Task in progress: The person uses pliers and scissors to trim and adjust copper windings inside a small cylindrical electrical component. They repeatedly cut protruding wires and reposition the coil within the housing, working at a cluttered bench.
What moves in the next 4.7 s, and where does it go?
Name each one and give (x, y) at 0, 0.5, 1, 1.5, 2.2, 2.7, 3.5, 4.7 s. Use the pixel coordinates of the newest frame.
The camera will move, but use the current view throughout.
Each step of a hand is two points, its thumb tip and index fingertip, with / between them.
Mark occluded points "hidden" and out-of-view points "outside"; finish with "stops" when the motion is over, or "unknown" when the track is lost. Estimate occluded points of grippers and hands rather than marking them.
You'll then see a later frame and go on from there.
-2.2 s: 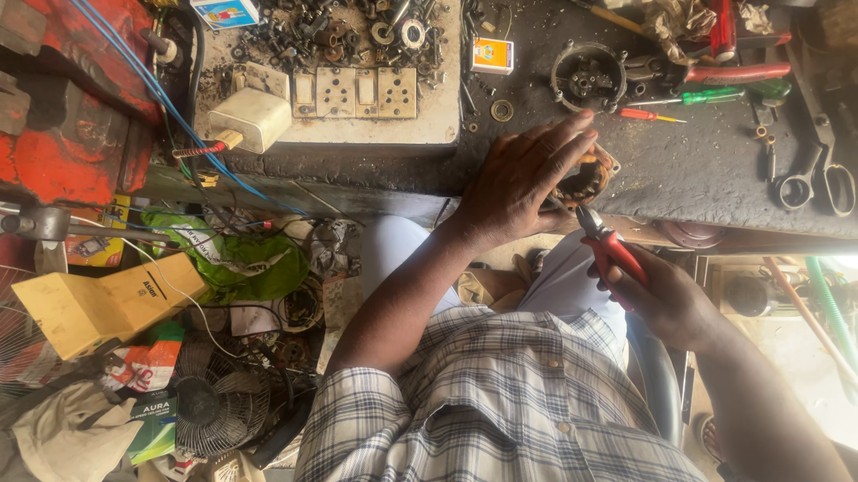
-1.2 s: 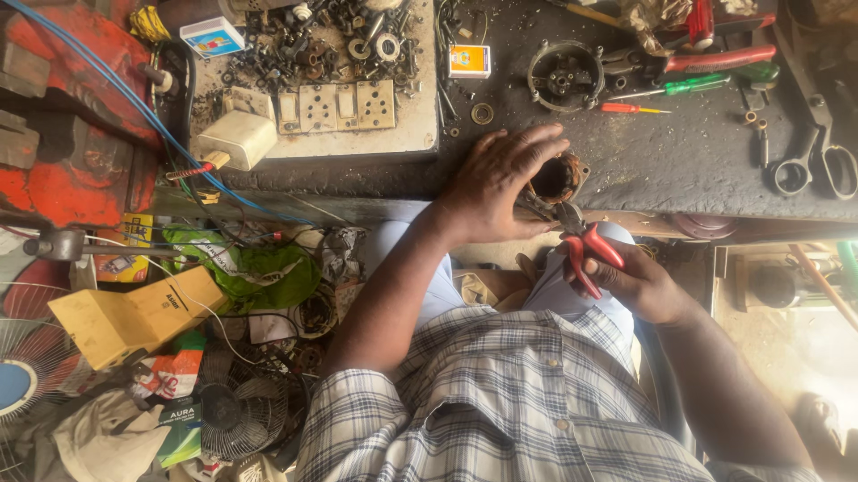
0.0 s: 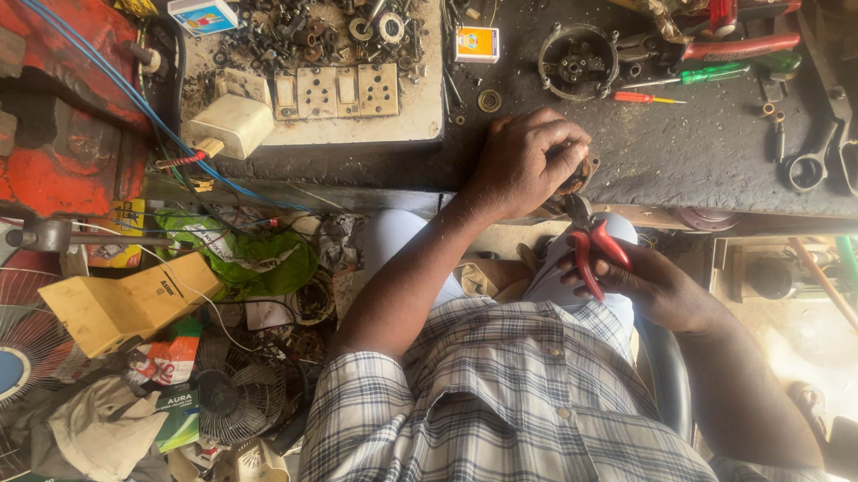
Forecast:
red-handled cutting pliers: (590, 241) (598, 252) (580, 232) (567, 237) (568, 256) (575, 255) (565, 254) (564, 254)
motor stator with copper windings: (568, 174) (574, 188) (561, 163) (554, 174) (549, 176) (539, 182) (547, 187) (550, 193)
left hand: (582, 148)/(580, 146) (587, 165)/(585, 164) (565, 128)/(566, 133) (557, 141)/(559, 147) (546, 149)/(554, 145) (532, 172)/(546, 154) (545, 160)/(549, 161) (552, 164)/(559, 163)
right hand: (595, 281)/(571, 256) (597, 278)/(582, 279) (564, 262)/(553, 239) (539, 245)/(537, 225) (560, 277)/(558, 248) (570, 284)/(573, 258) (552, 287)/(540, 268) (548, 284)/(535, 270)

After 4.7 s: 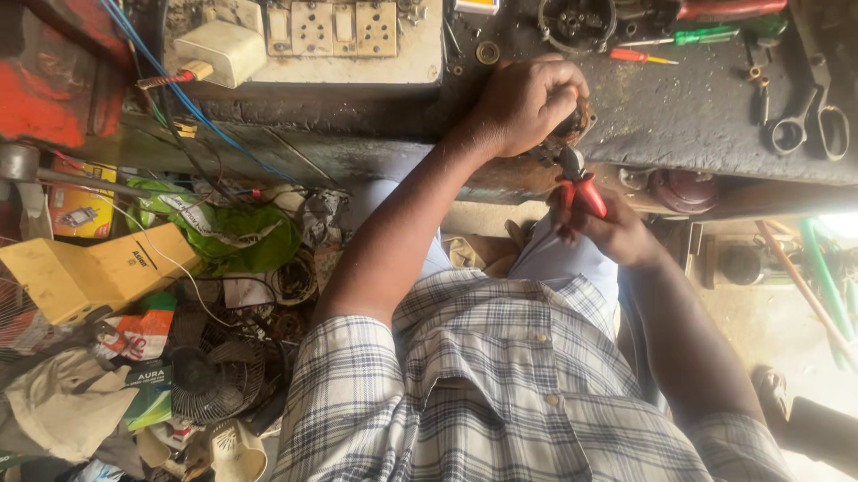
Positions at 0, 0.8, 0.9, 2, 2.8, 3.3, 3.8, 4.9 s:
red-handled cutting pliers: (579, 186) (578, 176) (578, 177) (583, 187) (575, 176) (559, 181) (561, 176) (567, 176)
motor stator with copper windings: (568, 123) (577, 125) (578, 126) (562, 119) (559, 115) (562, 113) (565, 106) (561, 106)
left hand: (573, 92)/(578, 93) (587, 91)/(587, 98) (587, 90)/(586, 97) (559, 140)/(549, 133) (558, 145)/(544, 140) (558, 142)/(550, 134) (555, 137)/(553, 128) (555, 133)/(550, 125)
right hand: (563, 216)/(550, 205) (539, 185)/(542, 168) (538, 183)/(542, 167) (587, 219)/(570, 192) (578, 195)/(561, 195) (543, 215)/(534, 209) (537, 199)/(530, 195) (563, 202)/(551, 198)

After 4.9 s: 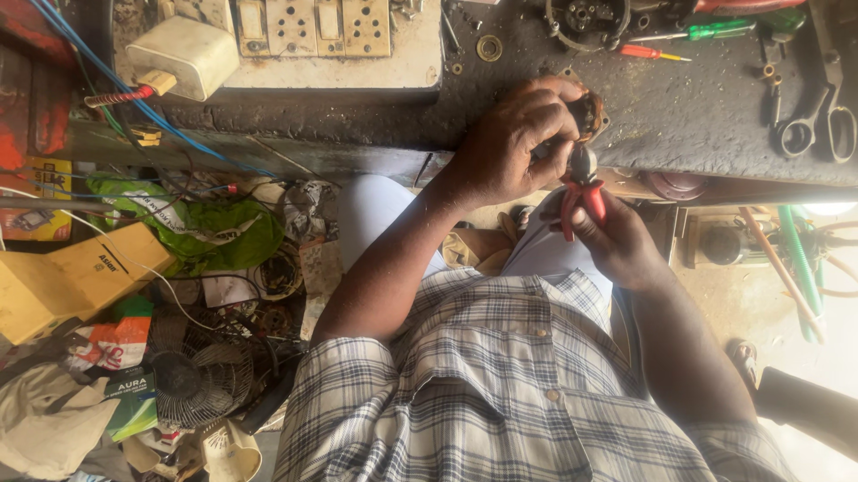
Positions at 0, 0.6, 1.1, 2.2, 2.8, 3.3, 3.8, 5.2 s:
red-handled cutting pliers: (582, 191) (579, 191) (611, 215) outside stops
large metal scissors: (828, 83) (828, 83) (828, 83) outside (697, 165) (598, 231) (599, 230) (585, 233)
left hand: (569, 144)/(564, 136) (561, 144)/(562, 131) (558, 142)/(563, 124) (554, 141)/(547, 130) (562, 138)/(553, 130) stops
right hand: (573, 214)/(559, 207) (564, 215)/(554, 206) (592, 236)/(587, 214) (792, 129)/(827, 90) (756, 217)/(791, 186) (626, 300)/(573, 256) (621, 286)/(575, 257) (606, 286)/(562, 257)

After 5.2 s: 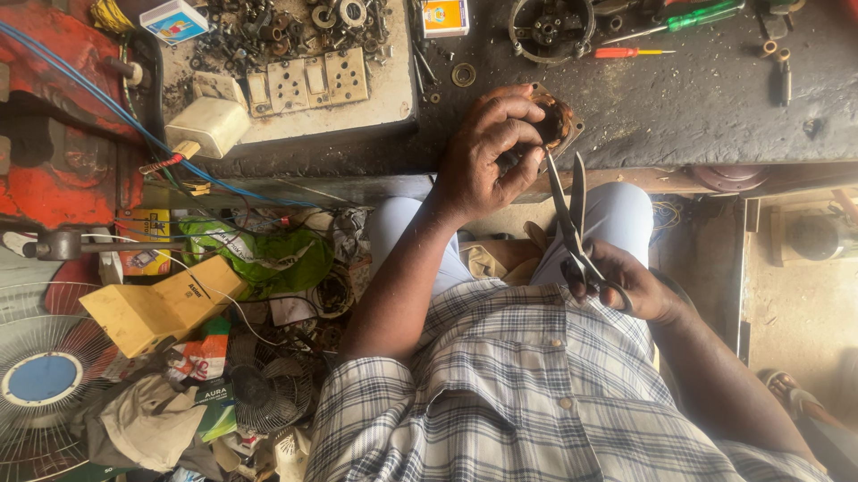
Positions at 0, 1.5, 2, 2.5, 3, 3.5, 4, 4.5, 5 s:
large metal scissors: (574, 244) (569, 242) (559, 222) (559, 204) (565, 199) (564, 208) (636, 187) (684, 112) (672, 95)
right hand: (603, 297)/(565, 269) (585, 304)/(561, 272) (572, 292)/(547, 248) (551, 272)/(552, 247) (554, 264)/(566, 248) (564, 280)/(561, 257) (622, 261)/(621, 222) (719, 172)/(732, 175) (598, 172)/(616, 127)

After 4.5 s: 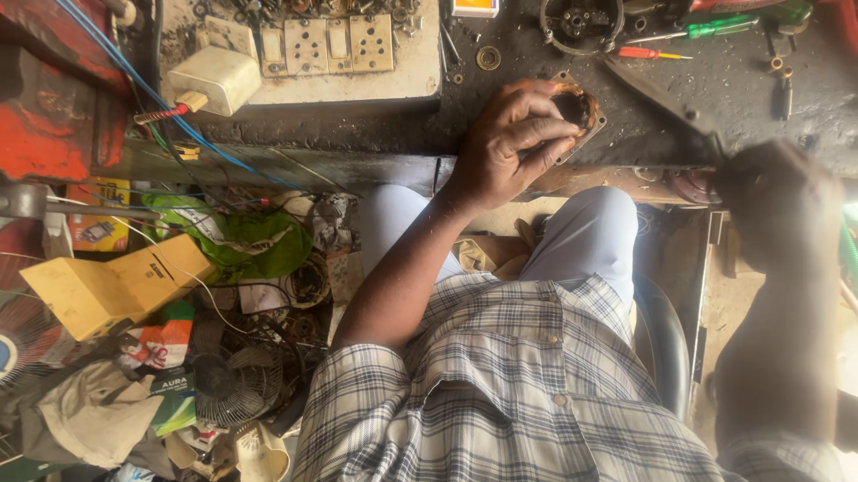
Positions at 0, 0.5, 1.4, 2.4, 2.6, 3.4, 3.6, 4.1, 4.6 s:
large metal scissors: (690, 118) (693, 96) (693, 96) (696, 129) (733, 135) (615, 244) stops
left hand: (570, 149)/(572, 135) (557, 136)/(554, 130) (547, 132)/(544, 130) (561, 144)/(557, 134) (567, 142)/(561, 134) stops
right hand: (719, 176)/(730, 180) (620, 164)/(643, 121) (631, 144)/(641, 130) (731, 188)/(742, 168) (742, 207)/(742, 210) (698, 295)/(628, 298) (696, 294)/(624, 298) (687, 290)/(616, 294) (696, 292)/(611, 294)

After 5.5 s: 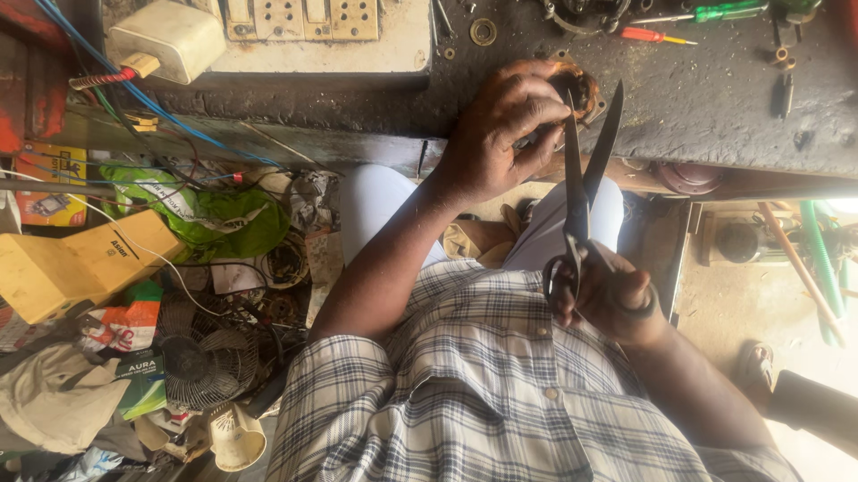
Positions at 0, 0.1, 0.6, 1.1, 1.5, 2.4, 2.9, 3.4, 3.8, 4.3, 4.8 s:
large metal scissors: (578, 221) (581, 214) (576, 190) (572, 195) (592, 236) (729, 61) stops
left hand: (560, 134)/(563, 117) (560, 133)/(561, 117) (555, 132)/(555, 117) (558, 136)/(555, 118) (563, 133)/(561, 107) (550, 118)/(547, 115) (555, 123)/(550, 116) (554, 120)/(550, 115) (551, 123)/(549, 116) (552, 119)/(551, 102) (558, 121)/(557, 97)
right hand: (654, 278)/(562, 261) (660, 270)/(566, 255) (659, 252)/(570, 255) (602, 265)/(574, 255) (637, 294)/(589, 266) (645, 162)/(669, 128) (589, 126)/(591, 122) (599, 119)/(606, 109) (593, 113)/(606, 91) (567, 119)/(563, 104) (570, 112)/(571, 107)

